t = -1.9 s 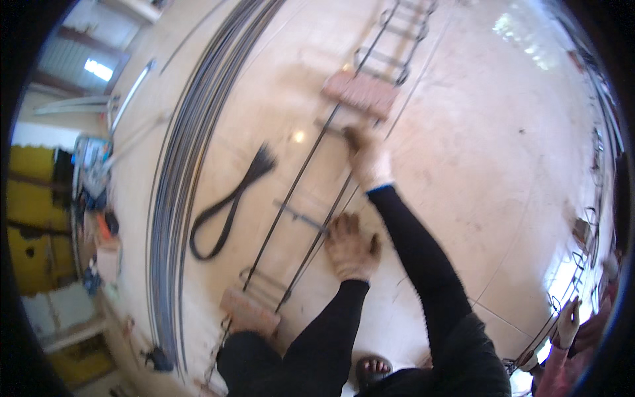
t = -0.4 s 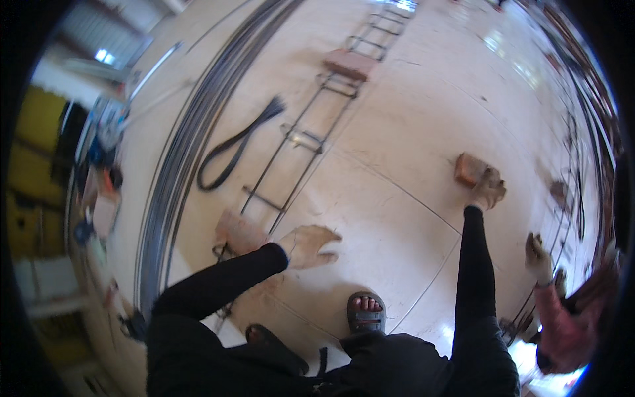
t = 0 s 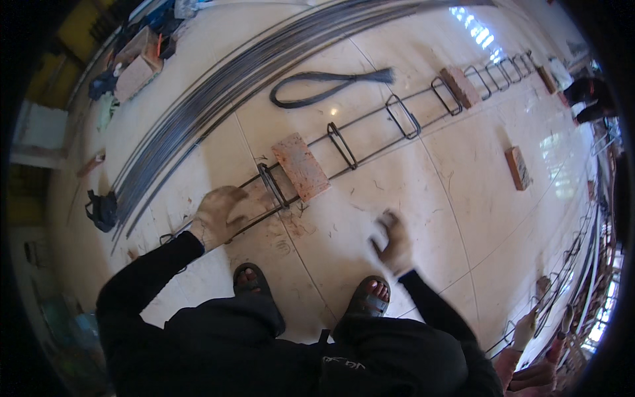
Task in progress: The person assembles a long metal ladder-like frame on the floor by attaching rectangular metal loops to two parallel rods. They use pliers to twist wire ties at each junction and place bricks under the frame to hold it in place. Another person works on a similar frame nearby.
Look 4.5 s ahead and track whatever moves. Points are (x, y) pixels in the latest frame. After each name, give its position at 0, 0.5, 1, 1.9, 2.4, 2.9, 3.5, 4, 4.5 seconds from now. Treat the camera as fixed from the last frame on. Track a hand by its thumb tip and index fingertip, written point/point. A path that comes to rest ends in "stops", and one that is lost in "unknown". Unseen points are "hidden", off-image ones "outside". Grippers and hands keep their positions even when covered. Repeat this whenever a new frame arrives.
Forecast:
left hand: (244, 222)/(243, 195) (291, 232)/(273, 192) (296, 180)/(279, 147) (298, 190)/(290, 153) stops
right hand: (377, 237)/(384, 219) (379, 280)/(387, 268) (381, 277)/(386, 267) (377, 271)/(381, 261) (377, 271)/(381, 261) stops

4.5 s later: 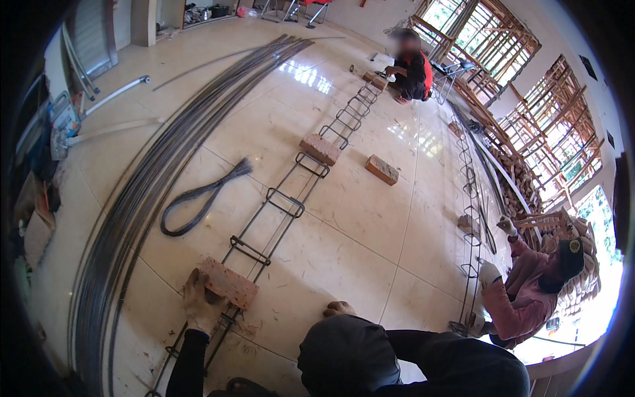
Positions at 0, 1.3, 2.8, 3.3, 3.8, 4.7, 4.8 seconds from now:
left hand: (223, 300)/(205, 277) (210, 297)/(180, 285) (220, 335)/(185, 313) stops
right hand: (325, 321)/(323, 314) (303, 234)/(291, 218) (347, 231)/(359, 224) (343, 228)/(348, 222) (340, 228)/(347, 222) (332, 228)/(345, 218) (332, 227)/(344, 218)

